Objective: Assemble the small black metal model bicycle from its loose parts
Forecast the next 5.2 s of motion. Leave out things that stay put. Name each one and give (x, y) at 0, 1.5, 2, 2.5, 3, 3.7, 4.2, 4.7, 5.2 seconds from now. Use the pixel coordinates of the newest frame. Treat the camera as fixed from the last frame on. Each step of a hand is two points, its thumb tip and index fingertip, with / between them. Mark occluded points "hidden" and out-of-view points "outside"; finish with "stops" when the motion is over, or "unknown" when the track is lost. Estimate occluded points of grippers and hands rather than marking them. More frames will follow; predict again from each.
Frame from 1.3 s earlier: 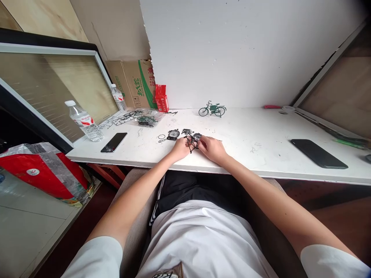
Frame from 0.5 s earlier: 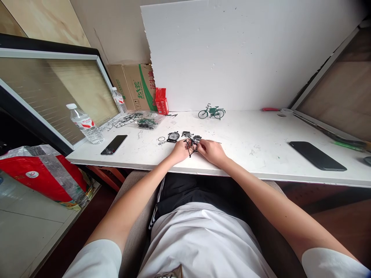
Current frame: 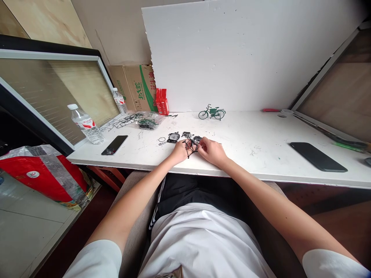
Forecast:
left hand: (199, 147)/(193, 148) (198, 146)/(192, 148) (199, 147)/(192, 148) (199, 147)/(192, 148) (199, 147)/(191, 148) (196, 143)/(193, 144) (191, 143)/(195, 138) stops
right hand: (200, 146)/(200, 146) (199, 146)/(201, 146) (199, 145)/(200, 148) (200, 146)/(201, 149) (200, 146)/(201, 149) (199, 141)/(202, 133) (199, 141)/(199, 137) (199, 142)/(198, 138) (199, 143)/(195, 138)

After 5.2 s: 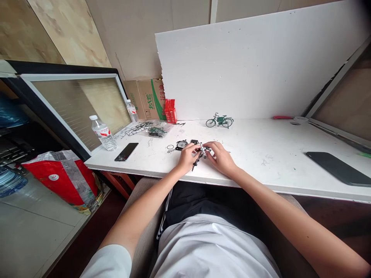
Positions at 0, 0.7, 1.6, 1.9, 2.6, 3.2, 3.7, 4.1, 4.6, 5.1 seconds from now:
black model bicycle frame with wheel: (199, 154) (203, 157) (191, 146) stops
left hand: (200, 152)/(203, 149) (198, 144)/(200, 151) (188, 139)/(188, 141) stops
right hand: (207, 152)/(203, 146) (213, 151)/(205, 149) (217, 151)/(210, 147) (217, 153)/(207, 147) (210, 156)/(203, 144) (205, 157)/(201, 153) (206, 156)/(204, 152) (202, 162)/(198, 157) (189, 178)/(192, 174) (195, 167)/(192, 169)

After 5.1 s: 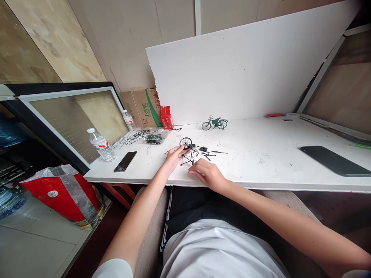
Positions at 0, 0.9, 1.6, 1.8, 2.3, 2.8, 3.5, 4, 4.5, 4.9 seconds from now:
black model bicycle frame with wheel: (187, 151) (196, 157) (198, 160) (198, 160) (198, 161) (198, 163) (198, 163) (197, 163) (199, 160) (200, 159)
left hand: (185, 147)/(185, 147) (196, 156)/(199, 154) (200, 158)/(201, 157) (200, 158)/(201, 158) (201, 159)/(201, 158) (199, 155)/(201, 159) (199, 155)/(200, 160) (200, 154)/(200, 159) (201, 155)/(200, 159) (202, 161)/(203, 159)
right hand: (193, 172)/(190, 174) (202, 152)/(201, 155) (204, 150)/(203, 153) (203, 150)/(202, 153) (204, 149)/(203, 154) (202, 151)/(203, 158) (201, 151)/(203, 158) (202, 151)/(203, 157) stops

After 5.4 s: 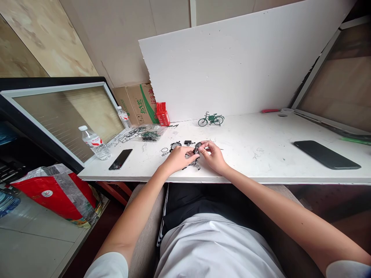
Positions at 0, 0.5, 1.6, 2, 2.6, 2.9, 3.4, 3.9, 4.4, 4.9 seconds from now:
left hand: (198, 156)/(199, 155) (197, 157)/(198, 155) (196, 157)/(193, 160) (197, 154)/(191, 161) (196, 154)/(192, 158) (194, 157)/(194, 157) (192, 156)/(193, 157) (194, 156)/(191, 159) (193, 152)/(191, 156) (193, 152)/(192, 154)

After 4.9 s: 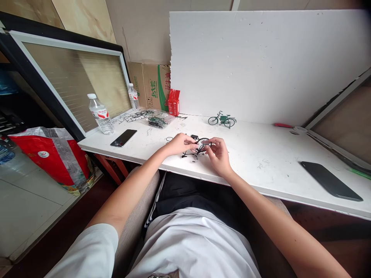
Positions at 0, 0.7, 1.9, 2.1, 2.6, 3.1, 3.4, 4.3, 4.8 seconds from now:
black model bicycle frame with wheel: (198, 148) (198, 148) (193, 145) (191, 143) (188, 138) (182, 133) (179, 130) (180, 136) (179, 142)
left hand: (202, 147)/(199, 149) (200, 147)/(197, 149) (200, 142)/(196, 143) (197, 139)/(195, 140) (193, 134)/(190, 136) (188, 129)/(186, 129) (183, 127)/(183, 126) (185, 131)/(183, 133) (183, 136)/(181, 137)
right hand: (206, 146)/(208, 143) (205, 148)/(207, 144) (208, 144)/(207, 144) (211, 147)/(211, 141) (205, 153)/(203, 147) (203, 155)/(198, 149) (202, 156)/(199, 145) (219, 148)/(212, 143) (210, 151)/(206, 150)

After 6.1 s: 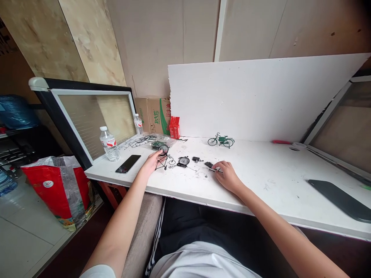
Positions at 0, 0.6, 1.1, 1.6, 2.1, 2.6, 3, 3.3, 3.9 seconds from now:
black model bicycle frame with wheel: (163, 157) (165, 158) (165, 159) (165, 159) (166, 159) (167, 160) (168, 160) (179, 162) (184, 165)
small thin black screwdriver: (216, 171) (229, 169) stops
left hand: (164, 151)/(164, 151) (164, 152)/(164, 152) (165, 152)/(165, 152) (166, 153)/(166, 153) (166, 153)/(166, 153) (168, 154)/(167, 154) (170, 154)/(170, 154) (181, 154)/(181, 155) (189, 157)/(190, 158)
right hand: (218, 172)/(213, 170) (181, 168)/(179, 167) (179, 168)/(177, 168) (181, 168)/(183, 170) (182, 168)/(181, 167) (182, 168)/(183, 167) (184, 161)/(185, 162) (188, 154)/(186, 155) (189, 156)/(188, 157)

